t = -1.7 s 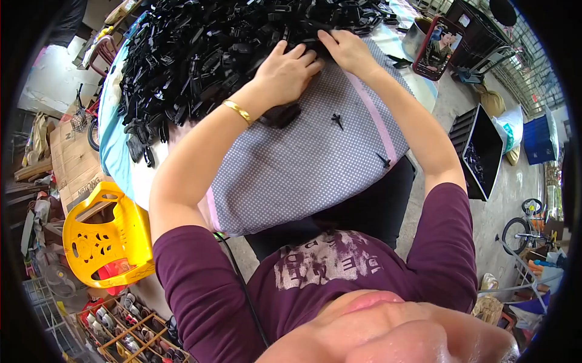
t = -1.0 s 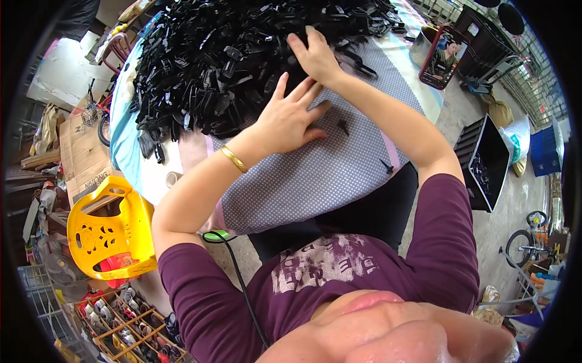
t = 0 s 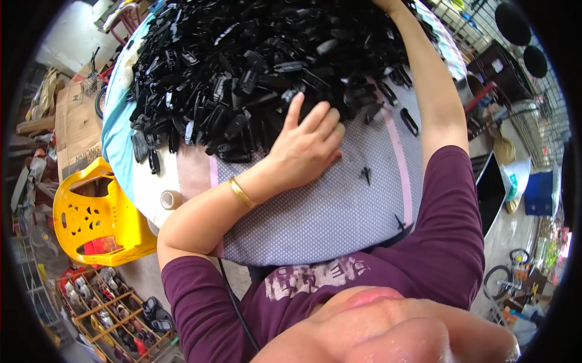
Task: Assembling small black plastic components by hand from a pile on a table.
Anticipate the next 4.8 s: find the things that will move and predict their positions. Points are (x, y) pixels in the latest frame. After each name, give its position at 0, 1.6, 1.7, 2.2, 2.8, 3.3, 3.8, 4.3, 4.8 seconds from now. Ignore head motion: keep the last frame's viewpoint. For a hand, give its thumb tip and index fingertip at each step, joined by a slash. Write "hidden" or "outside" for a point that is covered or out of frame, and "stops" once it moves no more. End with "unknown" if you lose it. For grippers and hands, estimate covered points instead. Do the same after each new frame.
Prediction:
black plastic clip: hidden (336, 114) (337, 115) (331, 117) (331, 131) (349, 207) stops
black plastic clip: hidden hidden hidden hidden hidden hidden (322, 138) (314, 110) (320, 110)
left hand: (336, 154)/(340, 130) (317, 109)/(325, 90) (319, 112)/(326, 90) (320, 117)/(319, 91) (316, 116)/(328, 100) (346, 198)/(348, 166) (319, 144)/(314, 123) (308, 108)/(299, 86) (318, 116)/(314, 90)
right hand: outside (339, 102)/(338, 83) (338, 106)/(335, 85) (333, 122)/(330, 95) (315, 143)/(322, 126) (386, 88)/(392, 83) (354, 88)/(340, 69) (328, 112)/(320, 90) (323, 126)/(321, 96)

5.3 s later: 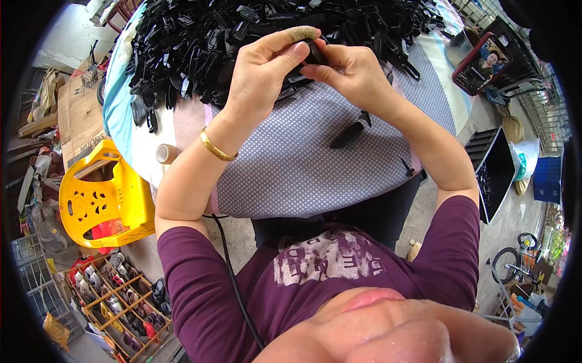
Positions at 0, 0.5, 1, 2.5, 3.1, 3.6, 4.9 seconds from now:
black plastic clip: (315, 52) (322, 94) (340, 131) stops
black plastic clip: hidden hidden (351, 22) (313, 50) (323, 119) (316, 127) (316, 127)
left hand: (302, 48)/(312, 33) (327, 83)/(336, 51) (303, 87)/(296, 74) (304, 48)/(304, 32) (334, 102)/(343, 80) (302, 69)/(301, 53) (304, 46)/(317, 31)
right hand: (304, 73)/(304, 60) (342, 56)/(337, 26) (342, 29)/(334, 14) (317, 64)/(317, 42) (362, 79)/(375, 65) (353, 44)/(348, 31) (313, 77)/(313, 58)

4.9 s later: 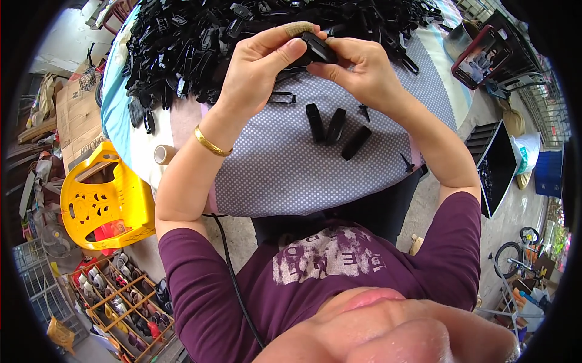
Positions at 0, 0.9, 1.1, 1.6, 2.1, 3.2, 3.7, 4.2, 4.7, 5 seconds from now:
black plastic clip: (317, 47) (327, 125) stops
black plastic clip: hidden (305, 66) (303, 66) (310, 39) (310, 54) (314, 50) (321, 105) (333, 171) stops
left hand: (299, 42)/(312, 26) (296, 70)/(291, 55) (295, 68)/(291, 58) (306, 52)/(298, 24) (289, 30)/(302, 38) (301, 44)/(306, 28) (330, 89)/(338, 62) (314, 47)/(322, 38) (315, 55)/(312, 40) (312, 59)/(309, 42)
right hand: (309, 72)/(310, 54) (312, 75)/(313, 60) (306, 77)/(308, 57) (320, 56)/(317, 34) (319, 61)/(311, 41) (305, 67)/(316, 42) (345, 63)/(339, 45) (348, 36)/(335, 23) (348, 38)/(335, 26) (340, 38)/(344, 25)

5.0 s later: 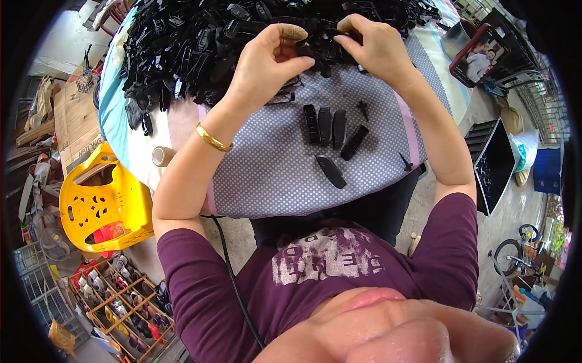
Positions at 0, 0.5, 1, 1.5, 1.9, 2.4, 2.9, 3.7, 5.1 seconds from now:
black plastic clip: (338, 35) (307, 40) (313, 50) (317, 69) (357, 122) stops
black plastic clip: hidden hidden hidden hidden (340, 47) (335, 40) (319, 42) (317, 46) (344, 168)
left hand: (308, 59)/(306, 42) (296, 47)/(297, 24) (298, 46)/(308, 28) (311, 58)/(318, 43) (341, 68)/(332, 48) (312, 49)/(316, 26) (310, 51)/(310, 27) (311, 48)/(305, 26) (319, 77)/(319, 61)
right hand: (336, 38)/(340, 24) (314, 58)/(312, 37) (303, 75)/(307, 60) (334, 64)/(333, 46) (347, 41)/(342, 25) (336, 45)/(326, 24) (321, 55)/(316, 30) (314, 66)/(317, 36) (325, 67)/(330, 55)

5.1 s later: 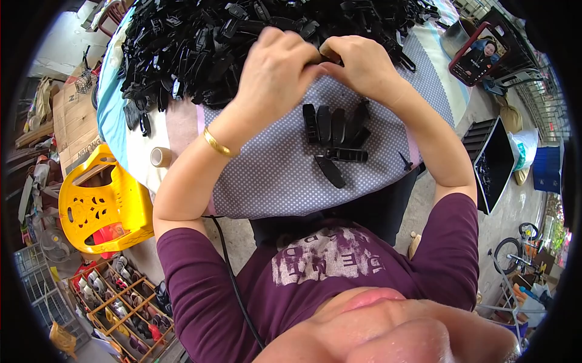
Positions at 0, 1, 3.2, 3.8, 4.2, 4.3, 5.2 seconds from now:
black plastic clip: (329, 58) (333, 49) (314, 46) (327, 29) (321, 33) (338, 42) (320, 140)
left hand: (318, 76)/(318, 60) (308, 63)/(311, 50) (302, 42)/(310, 25) (260, 149)/(312, 10) outside/(316, 130) outside/(273, 210) (297, 73)/(296, 56)
right hand: (324, 65)/(329, 54) (338, 36)/(321, 39) (309, 64)/(311, 40) (322, 46)/(323, 34) (324, 54)/(328, 40) (324, 60)/(324, 45) (335, 50)/(326, 35)

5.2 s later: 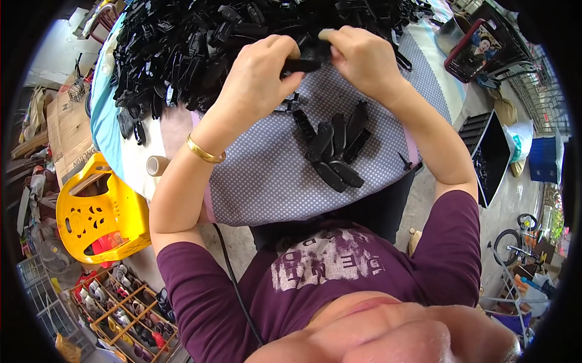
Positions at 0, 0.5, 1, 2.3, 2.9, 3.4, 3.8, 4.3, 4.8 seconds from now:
black plastic clip: (320, 50) (333, 39) (303, 47) (324, 113) (328, 122) stops
black plastic clip: hidden hidden hidden hidden (312, 82) (329, 42) (310, 43) (305, 48) (303, 57)
left hand: (296, 75)/(294, 58) (306, 65)/(299, 53) (294, 53)/(293, 42) (260, 62)/(273, 53) (270, 74)/(275, 63) (308, 72)/(306, 50) (292, 59)/(294, 42) (292, 55)/(294, 38) (290, 57)/(299, 42)
right hand: (334, 50)/(324, 35) (325, 47)/(315, 31) (316, 60)/(304, 33) (324, 122)/(316, 104) (324, 88)/(308, 73) (319, 57)/(312, 30) (308, 59)/(308, 37) (306, 64)/(310, 42) (301, 80)/(300, 64)

